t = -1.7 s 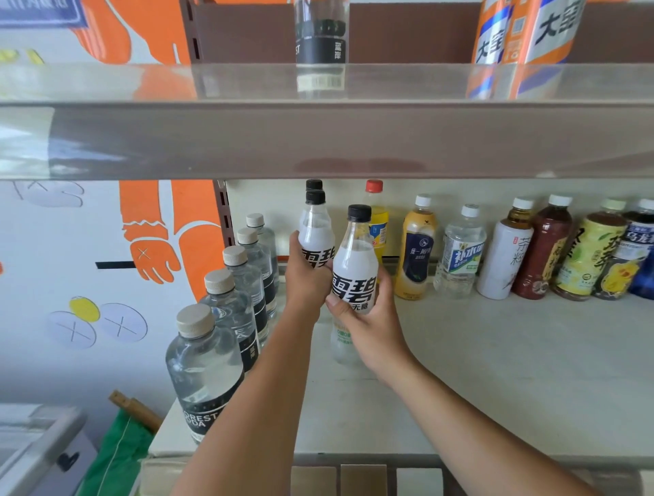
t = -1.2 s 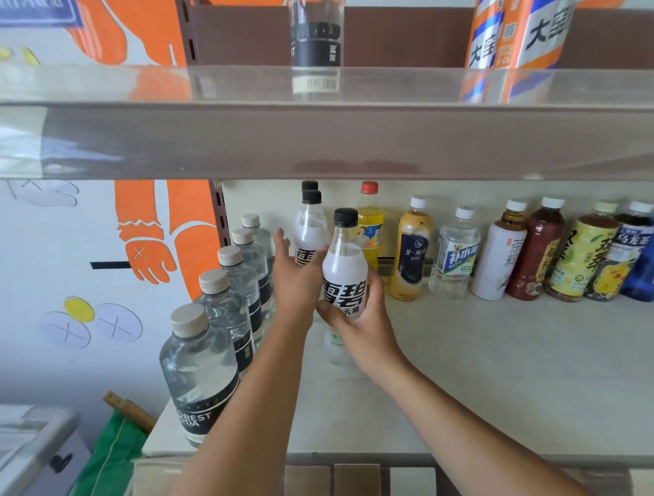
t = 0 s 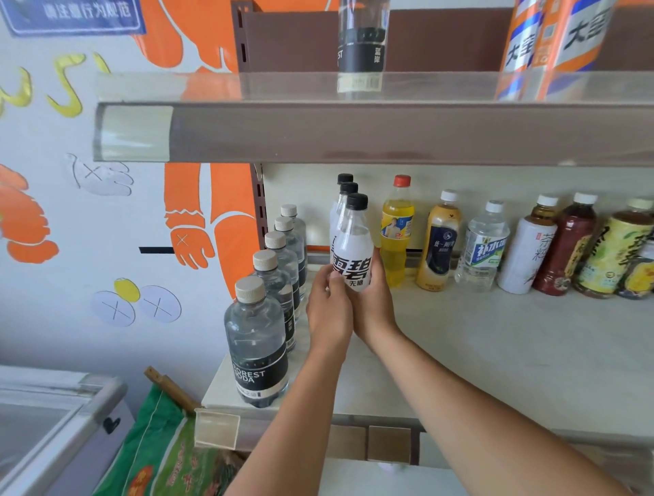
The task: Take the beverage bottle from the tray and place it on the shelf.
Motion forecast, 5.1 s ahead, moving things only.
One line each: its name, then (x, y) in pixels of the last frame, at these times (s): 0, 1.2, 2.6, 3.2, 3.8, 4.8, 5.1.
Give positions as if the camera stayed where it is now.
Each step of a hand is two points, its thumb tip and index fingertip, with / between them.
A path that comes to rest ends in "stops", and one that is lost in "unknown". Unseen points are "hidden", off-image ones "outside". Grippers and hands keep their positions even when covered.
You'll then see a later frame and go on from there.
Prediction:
white-label Sprite bottle: (353, 264) hidden hidden hidden hidden (348, 242) (348, 242)
white-label Sprite bottle: hidden hidden hidden hidden hidden (490, 346) (371, 292)
white-label Sprite bottle: hidden hidden hidden hidden hidden outside (500, 334)

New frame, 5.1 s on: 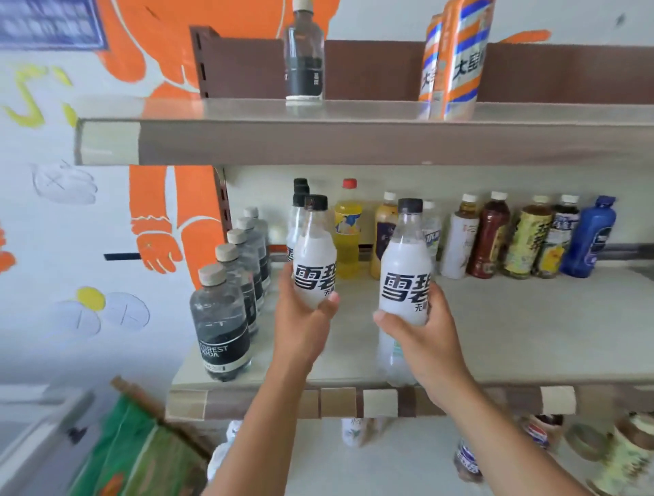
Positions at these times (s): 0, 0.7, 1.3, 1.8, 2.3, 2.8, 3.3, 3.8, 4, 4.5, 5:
white-label Sprite bottle: (314, 271) (304, 272) (304, 275) (297, 273) (289, 253) stops
white-label Sprite bottle: (405, 291) (354, 291) (352, 292) (332, 289) (310, 299) (310, 298) (300, 292) stops
left hand: (338, 293)/(305, 256) (318, 292)/(298, 250) (318, 295)/(296, 256) (274, 277)/(282, 263) (272, 288)/(292, 278) (278, 287)/(306, 278) (341, 307)/(322, 274) outside outside unknown
right hand: (377, 317)/(397, 281) (330, 315)/(349, 276) (326, 317)/(347, 275) (302, 315)/(329, 269) (277, 321)/(316, 278) (285, 323)/(314, 283) (366, 331)/(378, 290) outside outside unknown

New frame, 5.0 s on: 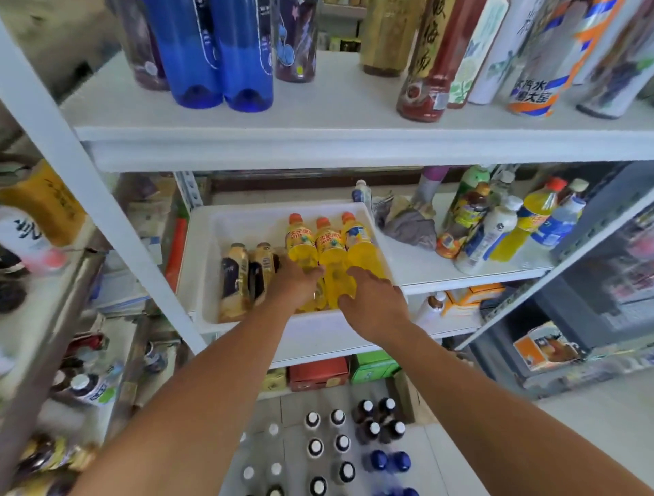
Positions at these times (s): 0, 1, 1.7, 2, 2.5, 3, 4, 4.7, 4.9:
yellow soda bottle with red cap: (302, 258) (207, 293) (132, 427) outside hidden hidden hidden hidden hidden
yellow soda bottle with red cap: (334, 262) (304, 251) (250, 321) (76, 384) hidden hidden hidden hidden hidden
left hand: (329, 261)/(296, 259) (217, 313)/(227, 293) (184, 425)/(187, 383) outside unknown
right hand: (344, 295)/(348, 270) (290, 269)/(300, 263) (231, 376)/(244, 316) outside/(81, 358) unknown

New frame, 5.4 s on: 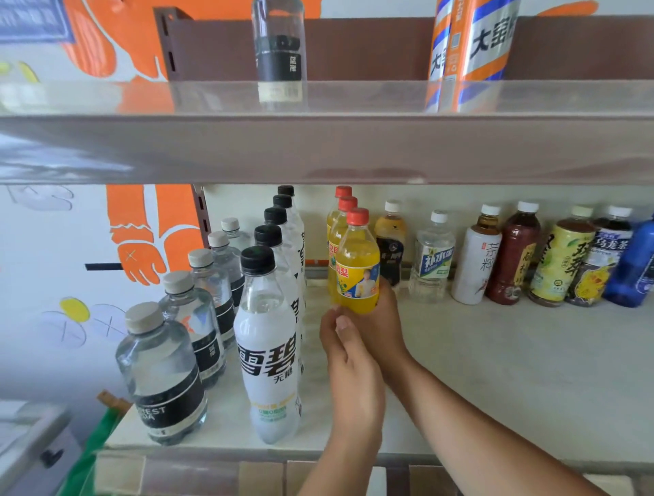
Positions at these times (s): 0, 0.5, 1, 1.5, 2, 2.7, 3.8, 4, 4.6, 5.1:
yellow soda bottle with red cap: (358, 281) (354, 282) (351, 280) (373, 305) stops
left hand: (339, 317)/(331, 300) (336, 324)/(331, 314) (330, 315)/(332, 306) (499, 363)/(497, 326) unknown
right hand: (340, 305)/(349, 297) (327, 304)/(349, 272) (322, 304)/(348, 272) (527, 336)/(533, 326) unknown

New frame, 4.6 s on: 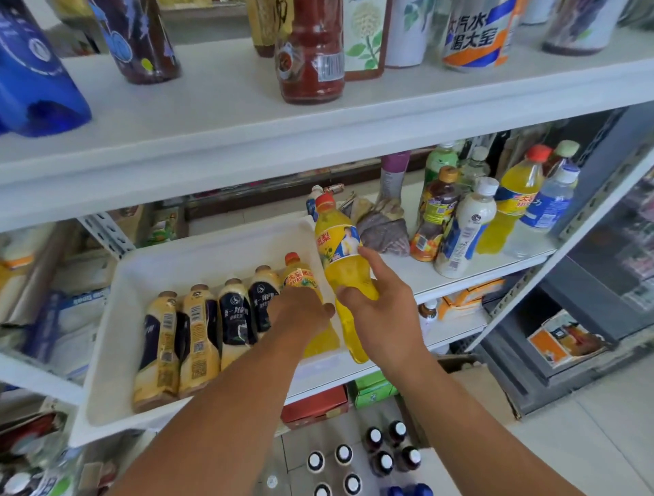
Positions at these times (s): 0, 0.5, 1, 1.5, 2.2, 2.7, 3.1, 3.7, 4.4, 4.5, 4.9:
yellow soda bottle with red cap: (345, 274) (346, 277) (349, 274) (340, 281) (342, 275) (290, 295) (154, 436) hidden hidden hidden hidden
yellow soda bottle with red cap: (307, 302) (308, 305) (309, 306) (308, 307) (299, 283) (232, 358) outside hidden hidden hidden hidden
left hand: (320, 304)/(299, 300) (330, 306)/(301, 264) (332, 299)/(312, 259) (314, 267)/(279, 270) (308, 243)/(281, 230) (198, 278)/(245, 302) outside/(74, 462) unknown
right hand: (342, 287)/(356, 245) (348, 289)/(359, 248) (351, 277)/(365, 240) (345, 289)/(355, 256) (347, 280)/(357, 245) (296, 295)/(304, 257) (156, 441)/(157, 378) unknown

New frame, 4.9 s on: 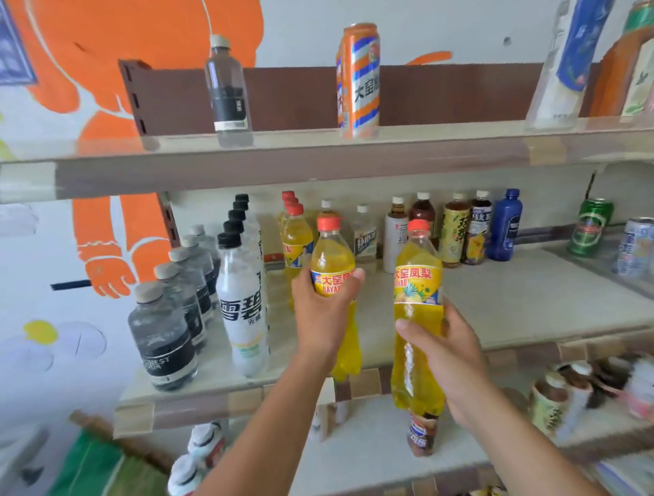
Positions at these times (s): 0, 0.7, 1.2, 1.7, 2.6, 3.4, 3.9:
yellow soda bottle with red cap: (419, 317) (366, 280) (357, 281) (349, 277) (334, 278) (314, 294) (314, 293)
yellow soda bottle with red cap: (335, 297) (298, 260) (297, 257) (297, 259) (296, 265) (295, 244) (295, 244)
left hand: (363, 269)/(340, 263) (320, 255)/(290, 240) (322, 247)/(289, 240) (319, 256)/(288, 243) (302, 273)/(283, 265) (288, 309)/(301, 305) (288, 306)/(300, 301)
right hand: (396, 324)/(406, 304) (346, 293)/(360, 268) (337, 294)/(355, 265) (328, 292)/(349, 260) (311, 304)/(335, 262) (289, 325)/(301, 306) (288, 325)/(303, 306)

